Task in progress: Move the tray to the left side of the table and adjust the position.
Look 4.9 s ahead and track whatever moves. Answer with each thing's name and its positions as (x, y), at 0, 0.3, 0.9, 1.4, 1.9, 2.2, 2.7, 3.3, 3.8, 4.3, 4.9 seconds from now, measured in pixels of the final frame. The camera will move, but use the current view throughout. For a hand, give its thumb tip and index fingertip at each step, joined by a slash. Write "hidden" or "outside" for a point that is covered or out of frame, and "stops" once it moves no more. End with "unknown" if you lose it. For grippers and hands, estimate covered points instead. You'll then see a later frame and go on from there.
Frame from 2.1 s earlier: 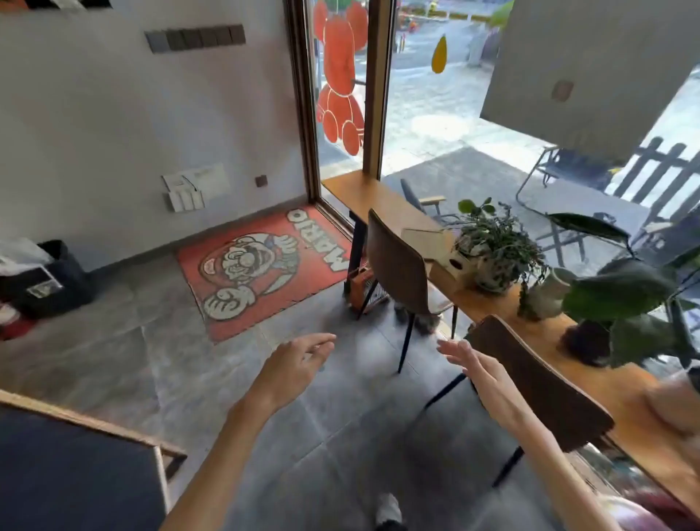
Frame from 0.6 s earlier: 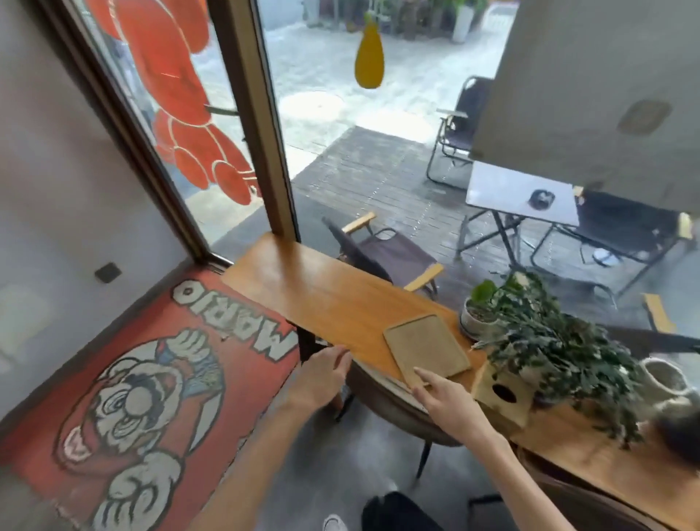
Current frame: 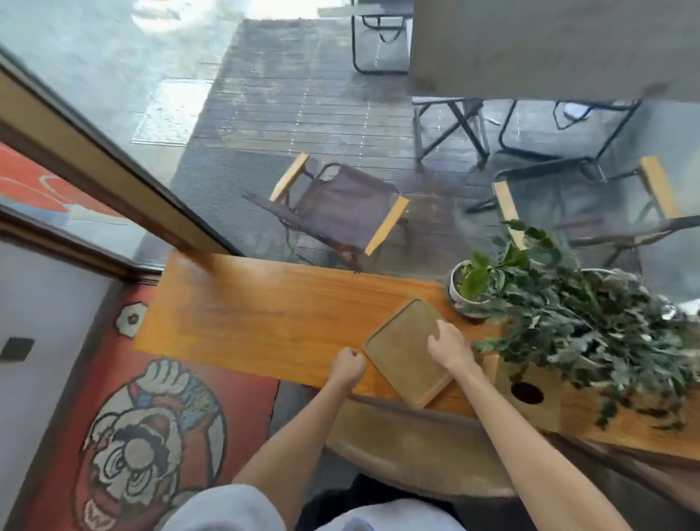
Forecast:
square wooden tray: (411, 351) (413, 352) (297, 338) (225, 312) (229, 311) (227, 303) (232, 294) (231, 295) (230, 295) stops
left hand: (359, 355)/(355, 354) (378, 361)/(356, 361) (262, 335)/(251, 320) (196, 336)/(190, 304) (194, 343)/(194, 311) (192, 334)/(195, 306) (190, 325)/(193, 303) stops
right hand: (431, 337)/(440, 320) (434, 344)/(451, 322) (324, 337)/(335, 312) (232, 331)/(249, 305) (227, 347)/(247, 316) (224, 338)/(243, 308) (234, 329)/(248, 307) stops

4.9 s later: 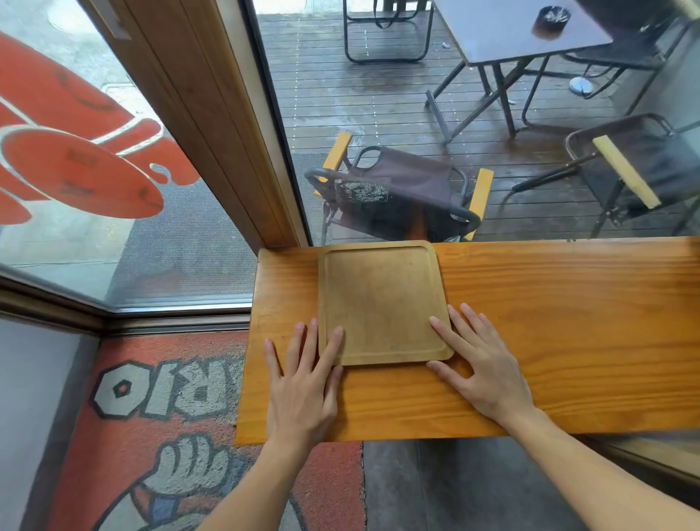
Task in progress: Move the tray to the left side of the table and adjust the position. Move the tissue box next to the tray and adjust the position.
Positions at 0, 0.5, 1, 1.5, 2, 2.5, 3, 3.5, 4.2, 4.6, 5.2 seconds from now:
wooden tissue box with oval hole: outside outside outside outside outside outside outside outside outside outside (513, 333)
left hand: (337, 369)/(335, 329) (335, 366)/(334, 328) (336, 371)/(332, 326) (337, 374)/(332, 325) (337, 377)/(333, 329) (338, 379)/(335, 332) (350, 398)/(339, 364) outside outside outside/(656, 306) (482, 330)/(466, 318)
right hand: (434, 361)/(436, 314) (432, 359)/(433, 316) (433, 360)/(435, 317) (433, 359)/(433, 320) (433, 362)/(432, 320) (434, 364)/(433, 322) (464, 376)/(454, 382) outside outside outside (662, 305)/(570, 276)

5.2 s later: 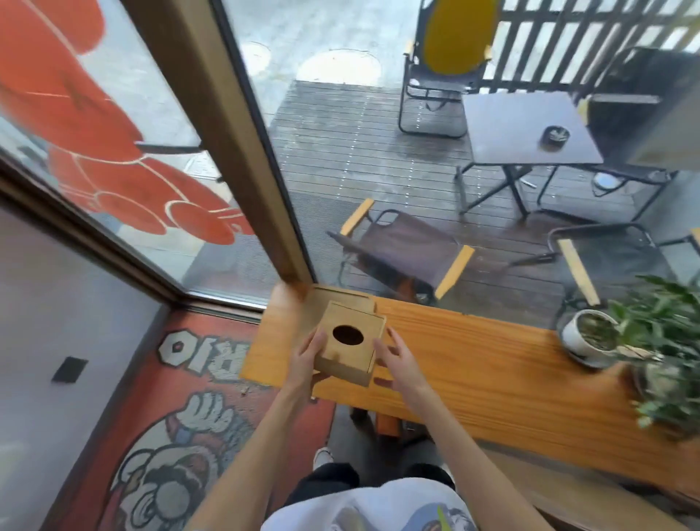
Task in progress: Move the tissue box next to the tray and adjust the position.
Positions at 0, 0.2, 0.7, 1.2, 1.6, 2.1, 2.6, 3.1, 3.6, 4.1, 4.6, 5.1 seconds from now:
square wooden tray: (334, 303) (334, 303) (334, 303) (334, 303) (334, 303) (334, 303) (334, 303) (334, 303) (344, 326) stops
wooden tissue box with oval hole: (349, 342) (301, 352) (300, 349) (282, 323) (264, 300) (279, 297) (281, 295) stops
left hand: (327, 334)/(331, 331) (272, 326)/(285, 336) (281, 335)/(268, 319) (257, 314)/(261, 320) (243, 300)/(254, 303) (260, 293)/(265, 292) (270, 282)/(274, 280) stops
right hand: (370, 336)/(386, 326) (328, 328)/(323, 332) (322, 342)/(319, 338) (294, 310)/(316, 312) (269, 300)/(284, 298) (285, 294)/(304, 294) (297, 294)/(309, 294) (300, 291)/(313, 292) (361, 321)/(386, 322) (354, 326)/(381, 325) stops

